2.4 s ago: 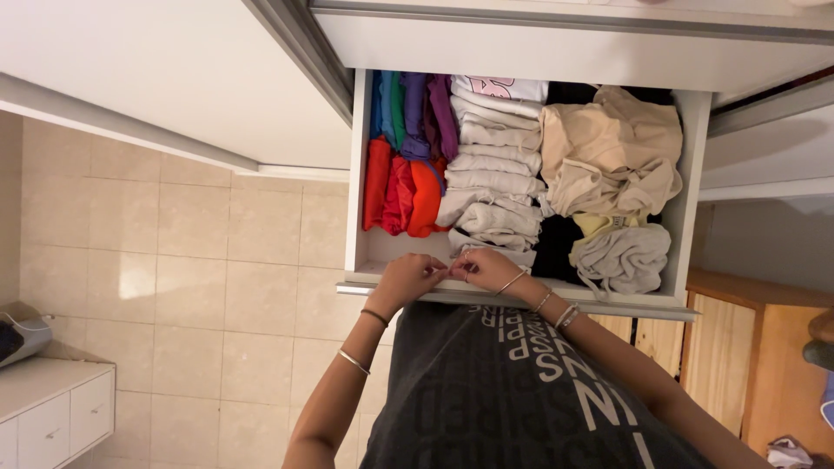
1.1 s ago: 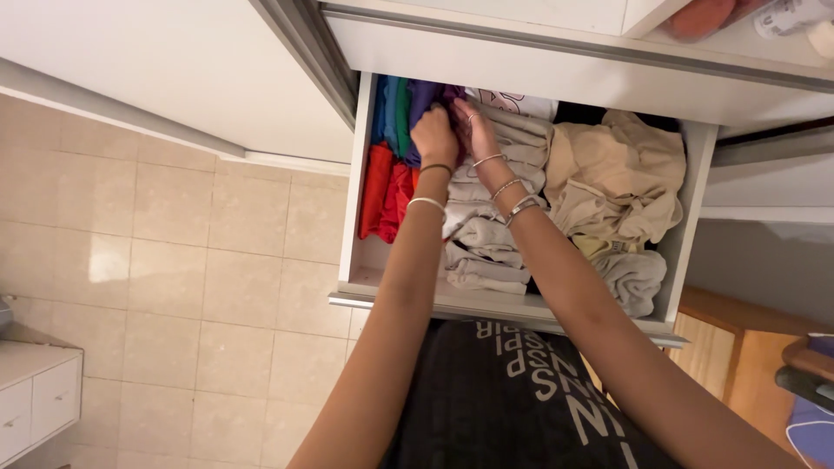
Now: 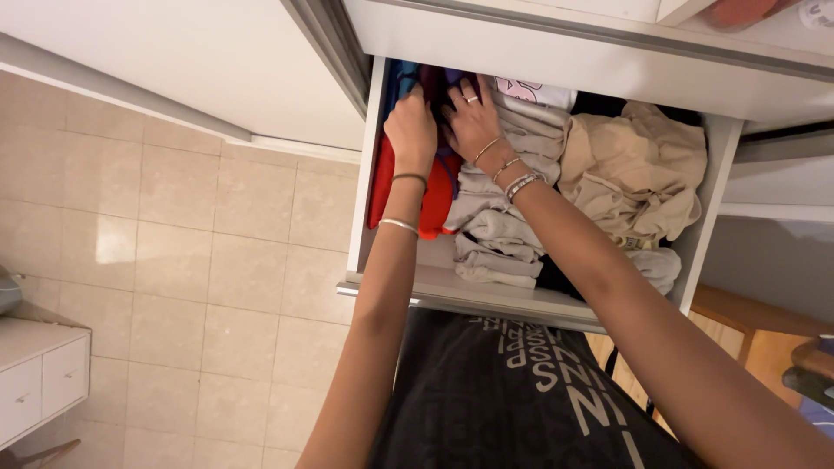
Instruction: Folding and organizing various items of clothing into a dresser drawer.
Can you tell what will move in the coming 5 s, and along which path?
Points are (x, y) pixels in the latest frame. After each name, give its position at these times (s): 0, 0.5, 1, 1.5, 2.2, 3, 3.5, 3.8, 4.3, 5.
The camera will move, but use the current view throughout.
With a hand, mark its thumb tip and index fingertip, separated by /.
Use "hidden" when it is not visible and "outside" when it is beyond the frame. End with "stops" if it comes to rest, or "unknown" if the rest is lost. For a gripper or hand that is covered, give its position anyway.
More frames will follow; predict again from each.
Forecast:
maroon folded top: (431, 94) (440, 93) (447, 108) (452, 106) (458, 104) hidden hidden (448, 89) (454, 75) (449, 134)
left hand: (427, 100)/(421, 91) (437, 95)/(427, 96) (449, 106)/(430, 114) (462, 97)/(440, 104) (459, 80)/(446, 78) (469, 64)/(462, 55) (473, 56)/(468, 43) (426, 81)/(430, 66) (454, 88)/(454, 82) (447, 170)/(451, 157)
right hand: (447, 131)/(447, 111) (454, 133)/(447, 104) (462, 107)/(453, 103) (480, 91)/(471, 101) (452, 116)/(457, 113) (441, 110)/(459, 96) (443, 120)/(456, 108) (439, 115)/(446, 105) (425, 135)/(432, 125) (490, 276)/(481, 262)

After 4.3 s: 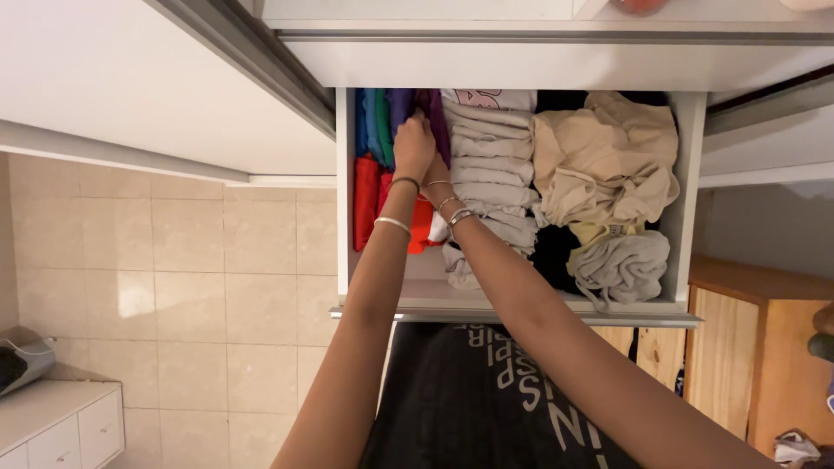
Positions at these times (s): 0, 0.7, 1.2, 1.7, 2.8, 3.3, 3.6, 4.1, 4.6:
maroon folded top: (424, 107) (424, 169) stops
light grey crumpled top: (620, 264) (620, 264) (620, 264) (620, 264) (620, 264) (620, 264) (620, 264) (620, 264) (607, 289)
left hand: (425, 120)/(425, 114) (427, 204)/(430, 190) (459, 328)/(468, 321) (478, 348)/(481, 342) (543, 373)/(540, 352) (450, 415)/(481, 416) (422, 399)/(440, 383) outside unknown
right hand: (406, 166)/(412, 155) (486, 304)/(476, 290) (491, 345)/(485, 337) (505, 348)/(491, 341) (554, 372)/(548, 340) (699, 385)/(691, 373) (659, 377)/(648, 366) (577, 369)/(571, 360) (604, 322)/(646, 288)

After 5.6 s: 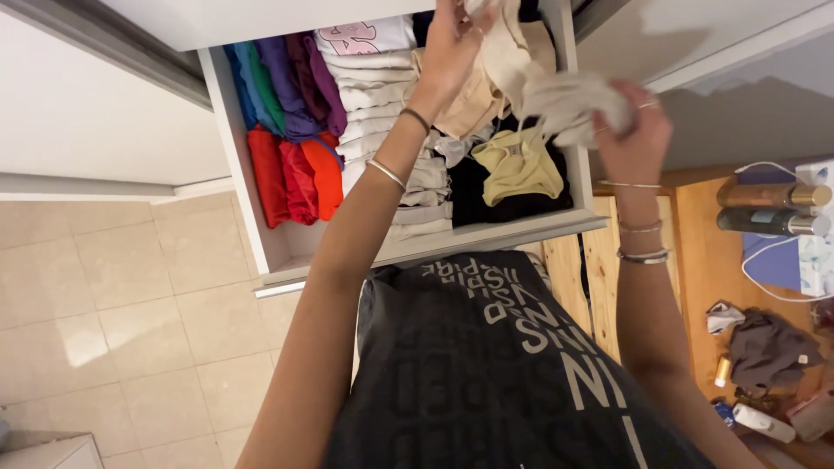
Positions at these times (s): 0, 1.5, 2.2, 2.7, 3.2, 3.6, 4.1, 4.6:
pale yellow tank top: (519, 167) (470, 190) (438, 185) (439, 171) (433, 187) (449, 197) (405, 214) (396, 237)
light grey crumpled top: (576, 104) (539, 99) stops
cream strappy top: (502, 46) (466, 67) stops
left hand: (489, 21)/outside (457, 198)/(470, 165) (397, 189)/(405, 180) (390, 183)/(390, 177) (375, 232)/(369, 225) (330, 238)/(335, 231) (238, 237)/(271, 226) (271, 274)/(275, 249)
right hand: (590, 116)/(606, 89) (481, 206)/(477, 157) (480, 151)/(456, 150) (485, 140)/(465, 121) (514, 154)/(506, 142) (577, 143)/(584, 140) (568, 180)/(537, 193) (519, 205)/(518, 192)

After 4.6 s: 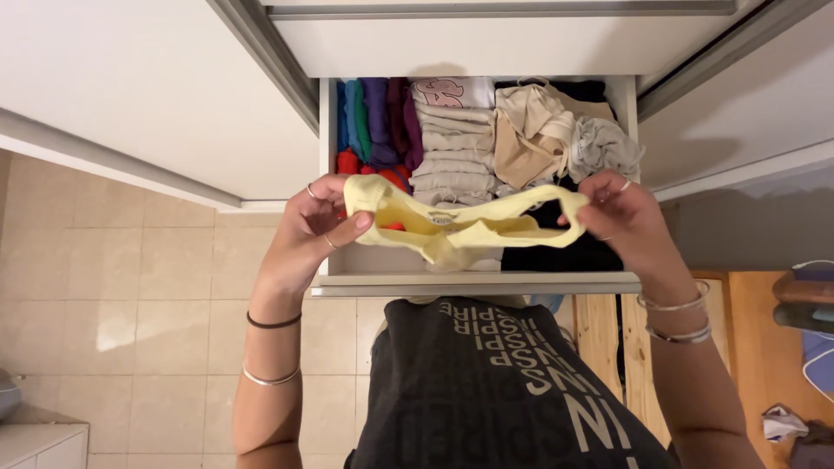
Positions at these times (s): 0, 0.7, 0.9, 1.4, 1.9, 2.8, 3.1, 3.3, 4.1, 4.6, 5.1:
pale yellow tank top: (459, 228) (477, 229) (485, 222) (491, 213) (487, 259) (510, 299) (502, 300) (503, 301) (499, 197) (473, 237) (462, 235)
left hand: (364, 215)/(370, 197) (358, 216)/(368, 202) (365, 216)/(366, 201) (359, 163)/(354, 157) (316, 303)/(301, 285) (480, 234)/(516, 214) (497, 278)/(529, 253) (502, 279)/(548, 205) (487, 284)/(480, 246) (462, 259)/(464, 223) (446, 243)/(447, 219)
right hand: (580, 208)/(579, 199) (615, 221)/(592, 207) (640, 213)/(626, 203) (675, 211)/(677, 157) (713, 321)/(752, 291) (532, 323)/(555, 256) (537, 328)/(543, 281) (532, 317)/(538, 278) (503, 194)/(523, 150) (478, 160)/(475, 117) (484, 242)/(475, 224)

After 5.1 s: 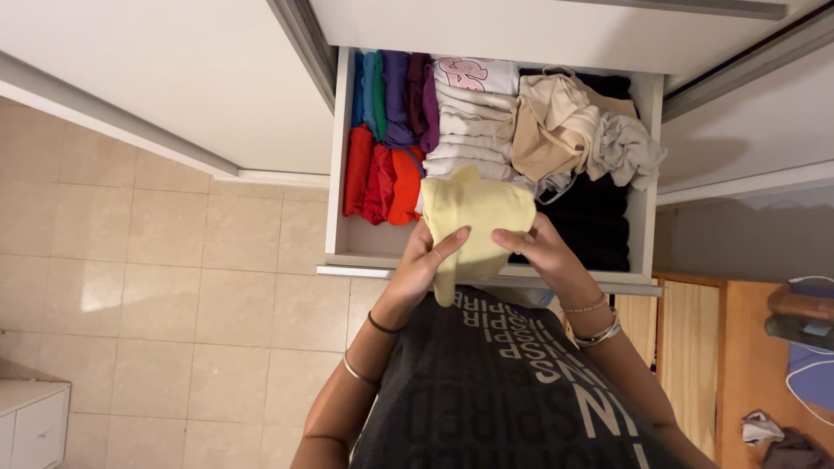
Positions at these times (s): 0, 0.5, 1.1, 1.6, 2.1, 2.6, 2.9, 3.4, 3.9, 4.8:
pale yellow tank top: (476, 224) (472, 202) (479, 218) (455, 213) (427, 224) (348, 183) (359, 184) (359, 193) (359, 211) (378, 208)
left hand: (461, 231)/(462, 206) (445, 218)/(419, 222) (459, 226)/(423, 179) (460, 222)/(438, 186) (438, 225)/(412, 199) (361, 192)/(341, 184) (367, 200)/(349, 192) (372, 221)/(355, 212) (350, 220)/(357, 212) (357, 207)/(359, 207)
right hand: (498, 233)/(488, 213) (509, 216)/(514, 193) (513, 199)/(530, 172) (460, 227)/(459, 203) (448, 213)/(429, 217) (417, 203)/(415, 197) (379, 201)/(371, 203) (354, 198)/(358, 209) (372, 230)/(359, 203) (381, 214)/(370, 200)

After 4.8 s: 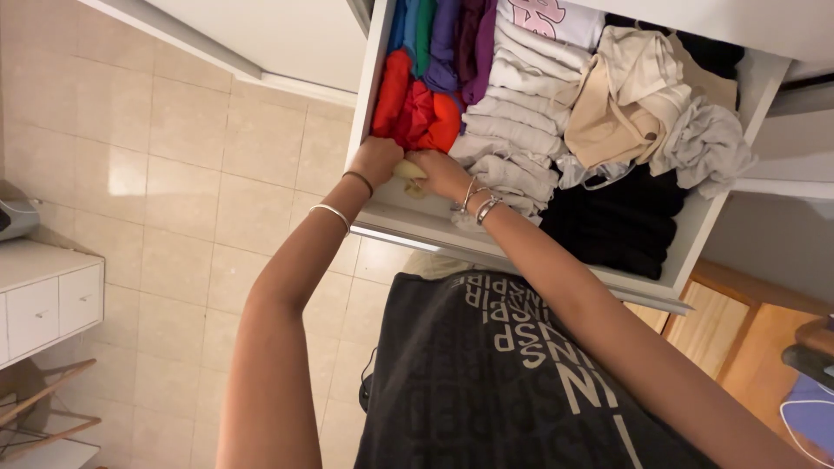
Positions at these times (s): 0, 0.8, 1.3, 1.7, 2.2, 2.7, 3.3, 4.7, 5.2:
pale yellow tank top: (410, 177) hidden hidden (382, 189) stops
beige camisole: (609, 126) (609, 126) (609, 126) (609, 126) (609, 126) (609, 126) (587, 170) (552, 153) (538, 212)
cream strappy top: (645, 72) (645, 72) (645, 72) (645, 72) (645, 72) (645, 72) (622, 128) (601, 145) (601, 145)
left hand: (388, 164)/(390, 165) (383, 174)/(377, 169) (388, 190)/(374, 176) (423, 220)/(420, 221) (450, 234)/(447, 230) (466, 249)/(476, 215) (583, 197)/(603, 162) (532, 195)/(537, 189) (511, 259)/(506, 252)
right hand: (413, 184)/(404, 165) (358, 191)/(356, 186) (360, 206)/(368, 193) (449, 226)/(439, 212) (473, 240)/(458, 228) (522, 218)/(522, 198) (607, 190)/(610, 184) (596, 242)/(572, 204) (562, 245)/(561, 228)

